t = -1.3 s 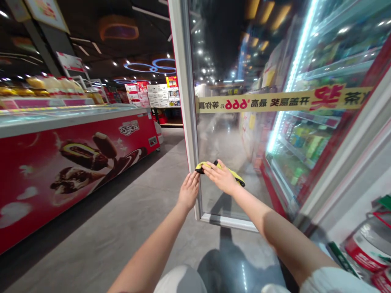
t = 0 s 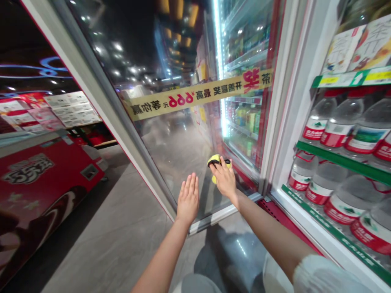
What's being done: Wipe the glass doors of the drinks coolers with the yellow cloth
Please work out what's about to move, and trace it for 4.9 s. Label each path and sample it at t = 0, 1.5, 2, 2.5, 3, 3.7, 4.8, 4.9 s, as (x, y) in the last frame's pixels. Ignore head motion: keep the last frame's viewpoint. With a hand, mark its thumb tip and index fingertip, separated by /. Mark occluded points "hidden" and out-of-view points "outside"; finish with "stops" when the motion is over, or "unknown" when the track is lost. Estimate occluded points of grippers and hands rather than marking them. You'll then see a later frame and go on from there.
yellow cloth with black trim: (219, 167) (246, 167) (251, 154) (259, 164) (260, 155) (260, 154) (232, 160) (237, 161)
left hand: (196, 195)/(197, 177) (214, 191)/(224, 177) (213, 190)/(224, 176) (212, 189)/(224, 175) stops
right hand: (217, 175)/(209, 167) (246, 170)/(244, 157) (249, 161)/(248, 148) (255, 167)/(260, 154) (255, 162)/(261, 149) (255, 157)/(252, 146) (227, 165)/(216, 157) (229, 166)/(219, 159)

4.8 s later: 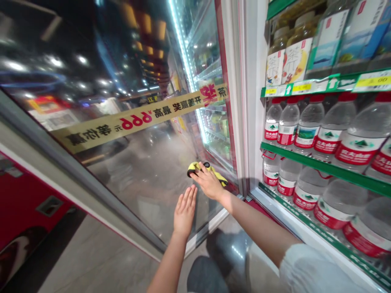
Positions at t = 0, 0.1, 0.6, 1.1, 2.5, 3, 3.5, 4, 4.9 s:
yellow cloth with black trim: (206, 172) (212, 172) (202, 167) (181, 186) (167, 206) (156, 196) (146, 185) (144, 175) (168, 154)
left hand: (188, 205)/(196, 190) (188, 205)/(197, 190) (176, 214)/(185, 197) (146, 240)/(155, 219) (143, 250)/(153, 228) (138, 238)/(143, 215) (136, 231)/(135, 211) (134, 228)/(137, 205) (149, 209)/(152, 189)
right hand: (202, 177)/(191, 171) (205, 178)/(194, 172) (196, 176)/(185, 165) (176, 195)/(164, 185) (158, 215)/(142, 215) (147, 205)/(130, 204) (141, 198)/(121, 195) (141, 188)/(121, 181) (164, 165)/(154, 154)

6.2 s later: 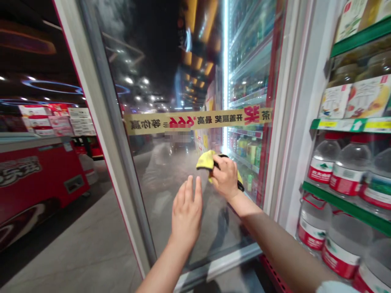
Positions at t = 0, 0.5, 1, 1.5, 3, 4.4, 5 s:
yellow cloth with black trim: (215, 167) (248, 165) (262, 173) (265, 178) (268, 161) (254, 124) (231, 142)
left hand: (192, 200)/(197, 179) (202, 205)/(212, 183) (205, 202)/(215, 181) (220, 206)/(239, 187) (213, 197)/(228, 179) (210, 195)/(223, 180) (195, 195)/(207, 177)
right hand: (212, 172)/(208, 169) (242, 171)/(237, 164) (255, 175)/(251, 169) (260, 178)/(255, 173) (264, 167)/(263, 159) (252, 132)/(248, 124) (225, 144)/(218, 142)

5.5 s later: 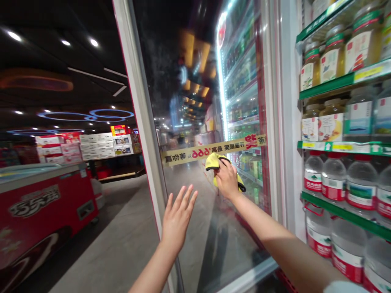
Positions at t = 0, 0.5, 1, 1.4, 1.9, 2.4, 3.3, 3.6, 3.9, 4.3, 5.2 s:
yellow cloth with black trim: (220, 168) (196, 174) (183, 171) (180, 162) (177, 145) (211, 137) (249, 123) (262, 132) (265, 132) (265, 121) (246, 118)
left hand: (185, 208)/(198, 193) (173, 216)/(184, 198) (167, 221)/(177, 203) (166, 205)/(170, 186) (163, 187)/(169, 169) (187, 172)/(192, 154) (221, 171)/(227, 143) (222, 172)/(229, 143) (223, 173)/(227, 143) (218, 170)/(225, 143) (217, 170)/(224, 143)
right hand: (214, 171)/(207, 168) (190, 182)/(182, 179) (177, 182)/(169, 178) (174, 170)/(166, 165) (175, 151)/(168, 147) (208, 145)/(204, 139) (245, 128)/(239, 124) (260, 131)/(253, 127) (263, 130)/(257, 126) (262, 121)/(258, 115) (246, 116)/(240, 112)

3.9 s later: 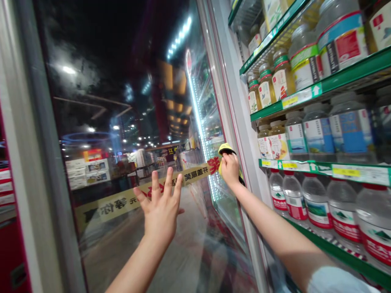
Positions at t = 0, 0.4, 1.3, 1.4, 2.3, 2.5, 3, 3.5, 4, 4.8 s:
yellow cloth with black trim: (228, 157) (226, 145) (205, 145) (210, 140) (151, 159) (123, 167) (120, 182) (114, 166) (107, 149) (136, 140)
left hand: (180, 213)/(182, 177) (176, 208)/(181, 177) (176, 208)/(181, 176) (176, 209)/(180, 177) (115, 211)/(113, 184) (107, 215)/(110, 190) (103, 219)/(110, 199) (104, 215)/(111, 195) (105, 208)/(103, 185) (126, 190)/(120, 167)
right hand: (225, 155)/(220, 151) (223, 146)/(219, 140) (204, 143)/(199, 139) (205, 143)/(201, 139) (143, 169)/(135, 164) (116, 175)/(105, 171) (104, 187)/(97, 184) (103, 174)/(97, 170) (101, 159)/(95, 151) (130, 146)/(121, 137)

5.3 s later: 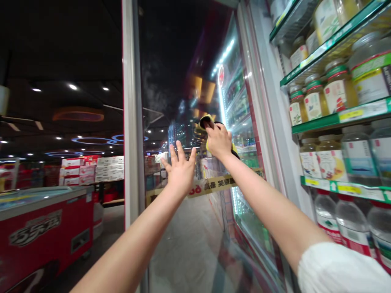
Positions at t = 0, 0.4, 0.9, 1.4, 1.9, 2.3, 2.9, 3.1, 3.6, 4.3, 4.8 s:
yellow cloth with black trim: (213, 130) (227, 133) (255, 144) (259, 138) (255, 137) (252, 128) (242, 122) (234, 130) (213, 128) (179, 133) (168, 133)
left hand: (191, 169)/(195, 149) (200, 172)/(198, 147) (204, 169)/(197, 145) (198, 167)/(193, 145) (195, 175)/(190, 150) (185, 165)/(186, 144) (177, 165)/(184, 149) (175, 163)/(185, 148) (151, 161)/(170, 146) (127, 156)/(150, 145) (117, 152)/(141, 144)
right hand: (211, 136)/(205, 129) (228, 137)/(221, 130) (253, 149)/(248, 141) (256, 141)/(253, 134) (252, 137)/(248, 134) (246, 129)/(240, 129) (236, 127)/(232, 124) (229, 133)/(222, 132) (206, 134)/(200, 130) (169, 139)/(158, 136) (155, 140)/(145, 137)

